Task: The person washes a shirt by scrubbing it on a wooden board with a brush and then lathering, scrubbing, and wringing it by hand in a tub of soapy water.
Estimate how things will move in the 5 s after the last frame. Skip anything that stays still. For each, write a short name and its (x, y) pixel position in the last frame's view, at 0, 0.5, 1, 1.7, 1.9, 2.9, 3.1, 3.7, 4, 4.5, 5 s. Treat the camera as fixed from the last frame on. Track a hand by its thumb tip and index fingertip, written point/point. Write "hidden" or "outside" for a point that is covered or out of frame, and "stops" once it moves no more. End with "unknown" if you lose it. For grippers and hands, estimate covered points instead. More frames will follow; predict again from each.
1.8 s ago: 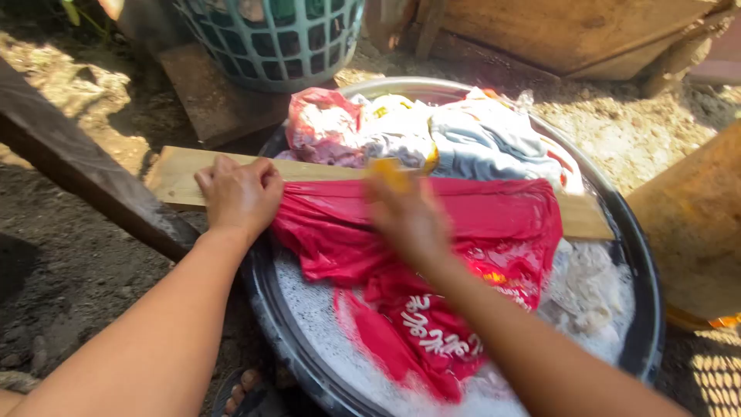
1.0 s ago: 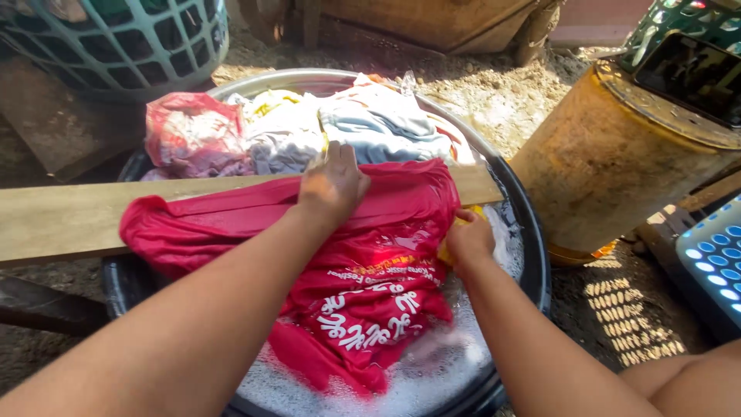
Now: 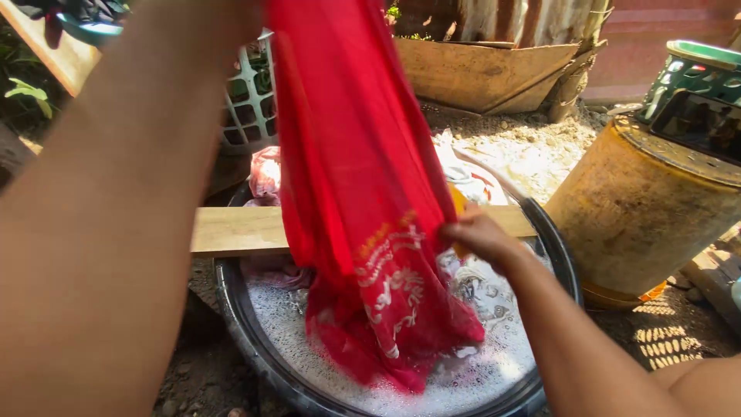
red printed T-shirt: (365, 185) (397, 236) (393, 269) (368, 262) (373, 267) (395, 269) (389, 258) (384, 264) (377, 261) stops
yellow scrub brush: (457, 211) (552, 139) (511, 274) (439, 221) (415, 219) (532, 200) (531, 208) (501, 275) (485, 261) (458, 224) (466, 228)
left hand: (338, 55)/(325, 71) (246, 180)/(232, 175) (306, 220)/(300, 223) (278, 201)/(267, 202) (282, 203)/(272, 200) (296, 216)/(286, 212) (279, 189)/(272, 189) (277, 208)/(269, 209) (282, 211)/(265, 213) (272, 211)/(259, 212) (274, 213)/(264, 215)
right hand: (443, 234)/(439, 241) (551, 129)/(545, 134) (497, 274)/(518, 262) (410, 203)/(417, 202) (398, 201)/(406, 206) (493, 216)/(518, 209) (513, 210)/(530, 213) (489, 269)/(520, 255) (475, 234)/(501, 217) (443, 204)/(447, 202) (440, 198)/(446, 205)

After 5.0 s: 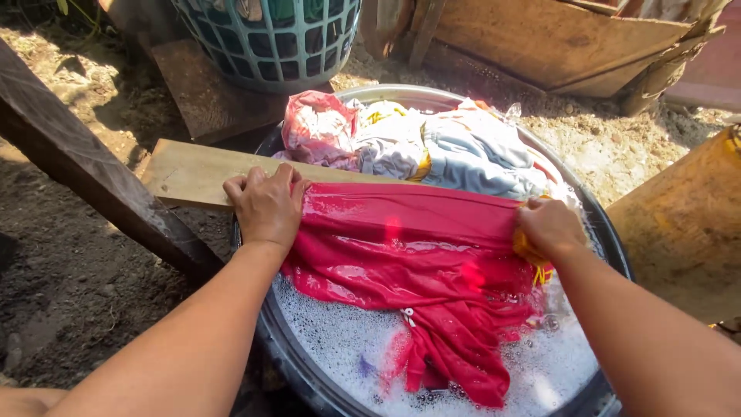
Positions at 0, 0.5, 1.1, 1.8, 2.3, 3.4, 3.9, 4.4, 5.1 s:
red printed T-shirt: (417, 266) (424, 265) (458, 279) (376, 185) (428, 273) (455, 237) (461, 249) (462, 253) (454, 288)
yellow scrub brush: (527, 237) (527, 229) (550, 177) (639, 249) (567, 321) (391, 173) (370, 176) (373, 174) (599, 333)
left hand: (307, 183)/(295, 184) (336, 186)/(333, 165) (471, 184)/(461, 179) unknown
right hand: (504, 197)/(506, 205) (507, 197)/(509, 200) (497, 148)/(509, 167) (614, 240)/(578, 242) (561, 279)/(571, 264) (384, 185)/(388, 184) (379, 181)/(383, 190) (377, 187)/(380, 186) (540, 187)/(536, 160)

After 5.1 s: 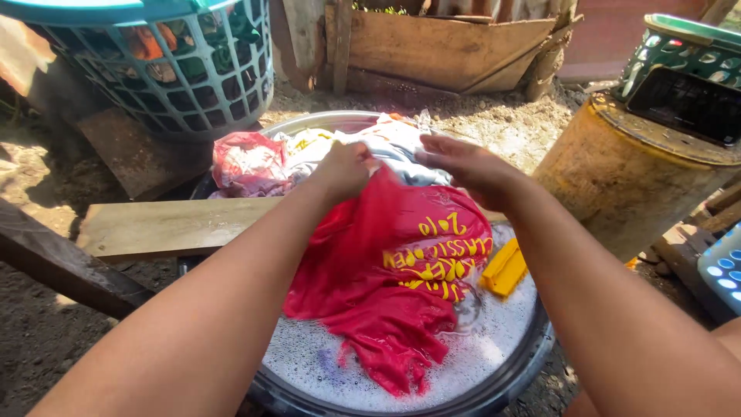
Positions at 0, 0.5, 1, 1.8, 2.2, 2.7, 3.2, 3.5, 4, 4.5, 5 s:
red printed T-shirt: (388, 266) (260, 195) (371, 214) (353, 263) (350, 267) (353, 264) (357, 261) (365, 260) (342, 255) (321, 250) (331, 273)
yellow scrub brush: (505, 268) (505, 268) (505, 268) (490, 219) (340, 177) (337, 185) (359, 180) (499, 179) (497, 123) (454, 179) (426, 199)
left hand: (379, 165)/(367, 169) outside (166, 139)/(171, 150) (227, 202)/(212, 204) (227, 198)/(210, 201) (227, 200)/(215, 205) (232, 198)/(217, 197) (308, 198)/(280, 178) (237, 141)/(227, 147) (158, 153)/(154, 170) (246, 224)/(223, 207)
right hand: (426, 165)/(428, 146) (453, 249)/(450, 250) (545, 101)/(536, 110) (456, 227)/(491, 208) (345, 199)/(346, 195) (339, 203)/(348, 208) (354, 200)/(360, 192) (474, 204)/(490, 200) (480, 152)/(488, 154) (429, 194)/(441, 197) (424, 227)/(424, 220)

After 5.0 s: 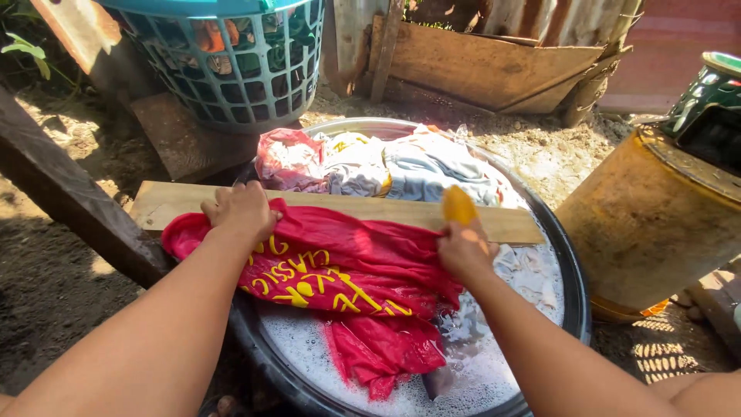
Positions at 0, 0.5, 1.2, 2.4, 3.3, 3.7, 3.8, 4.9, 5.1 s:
red printed T-shirt: (353, 272) (497, 221) (408, 263) (388, 272) (392, 263) (390, 253) (395, 263) (415, 252) (395, 256)
yellow scrub brush: (459, 210) (477, 238) (498, 271) (353, 188) (370, 177) (446, 218) (370, 186) (301, 204) (463, 233)
left hand: (278, 214)/(258, 196) (388, 175)/(398, 185) (305, 185)/(293, 190) (289, 195)/(272, 193) (282, 193)/(270, 197) (276, 185)/(264, 191) stops
right hand: (449, 238)/(449, 232) (713, 113)/(713, 105) (494, 268)/(531, 265) (354, 202)/(373, 181) (372, 177)/(392, 165) (451, 210)/(455, 203) (394, 211)/(395, 205) (331, 220)/(337, 204) (466, 231)/(472, 219)

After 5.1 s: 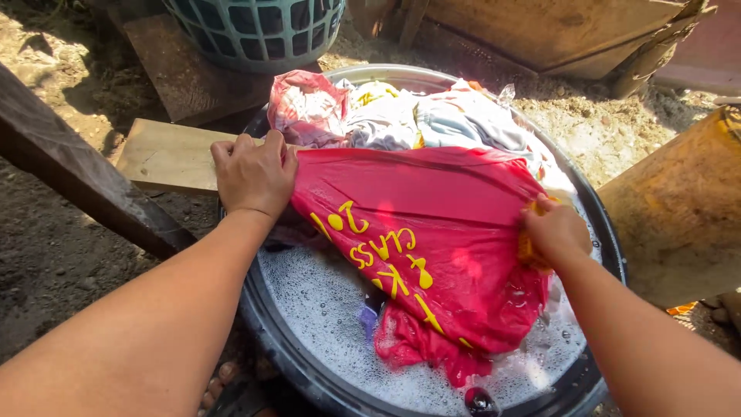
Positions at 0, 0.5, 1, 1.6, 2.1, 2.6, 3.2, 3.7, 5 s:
red printed T-shirt: (428, 243) (440, 235) (446, 152) (460, 287) (477, 214) (448, 144) (407, 170) (448, 294) (441, 210)
yellow scrub brush: (533, 235) (558, 243) (616, 331) stops
left hand: (296, 149)/(280, 153) (338, 174)/(317, 162) outside (518, 138)/(513, 164) (658, 25)/(588, 75) outside outside (457, 145)/(467, 135) (468, 94)/(468, 124)
right hand: (511, 218)/(518, 203) (529, 219)/(543, 198) (546, 231)/(536, 206) (564, 51)/(548, 58) (583, 104)/(551, 90) outside (476, 185)/(471, 148) (481, 39)/(488, 87) (500, 99)/(493, 108)

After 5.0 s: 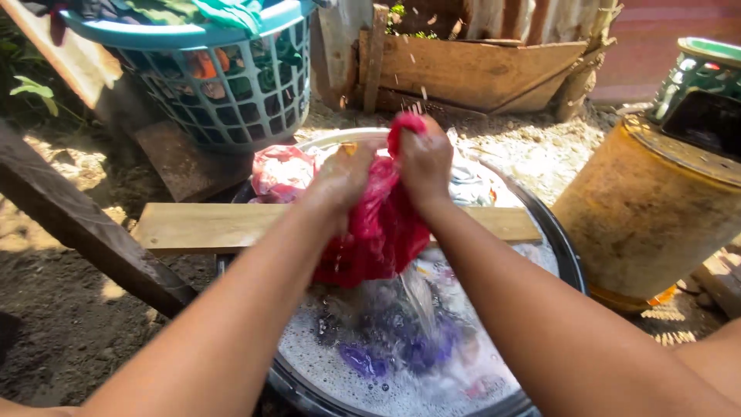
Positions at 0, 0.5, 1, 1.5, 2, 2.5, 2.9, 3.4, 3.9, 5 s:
red printed T-shirt: (376, 220) (347, 207) (347, 68) (360, 158) (366, 148) (362, 194) (371, 190) (358, 191) (337, 195) (385, 198)
yellow scrub brush: (510, 283) (510, 283) (510, 283) (510, 283) (510, 283) (466, 281) (439, 302) (408, 239) (388, 293) (304, 185)
left hand: (368, 134)/(379, 154) (325, 133)/(343, 144) (259, 8)/(267, 16) (229, 114)/(236, 119) (180, 110)/(171, 113) (269, 196)/(259, 208) (267, 171)/(285, 175) (286, 196)/(282, 206) (232, 169)/(235, 180) (237, 185)/(233, 198)
right hand: (403, 133)/(402, 140) (385, 242)/(413, 223) outside (492, 131)/(494, 128) (531, 134)/(531, 122) (493, 284)/(548, 272) (460, 278)/(473, 301) (425, 252)/(445, 245) (402, 270)/(381, 292) (342, 216)/(343, 201)

